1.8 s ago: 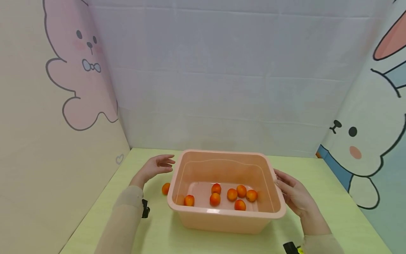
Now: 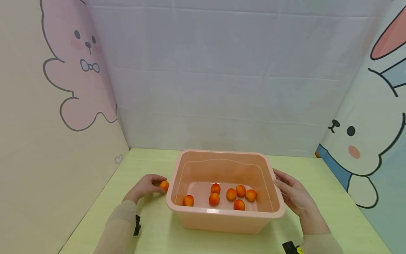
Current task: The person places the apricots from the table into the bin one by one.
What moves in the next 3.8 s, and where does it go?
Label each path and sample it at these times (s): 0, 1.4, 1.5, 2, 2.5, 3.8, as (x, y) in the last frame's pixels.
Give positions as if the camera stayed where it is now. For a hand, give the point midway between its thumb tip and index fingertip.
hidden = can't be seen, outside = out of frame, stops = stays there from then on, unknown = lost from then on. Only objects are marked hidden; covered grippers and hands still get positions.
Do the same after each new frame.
small orange apricot: (164, 186) (169, 142) (172, 138) (195, 132) (221, 141) (226, 180)
left hand: (165, 185) (169, 142) (173, 138) (195, 131) (222, 142) (227, 180)

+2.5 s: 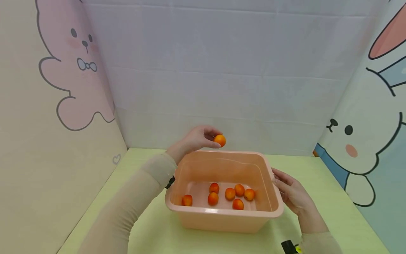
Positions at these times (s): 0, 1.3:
small orange apricot: (219, 140) (225, 179)
left hand: (220, 141) (226, 180)

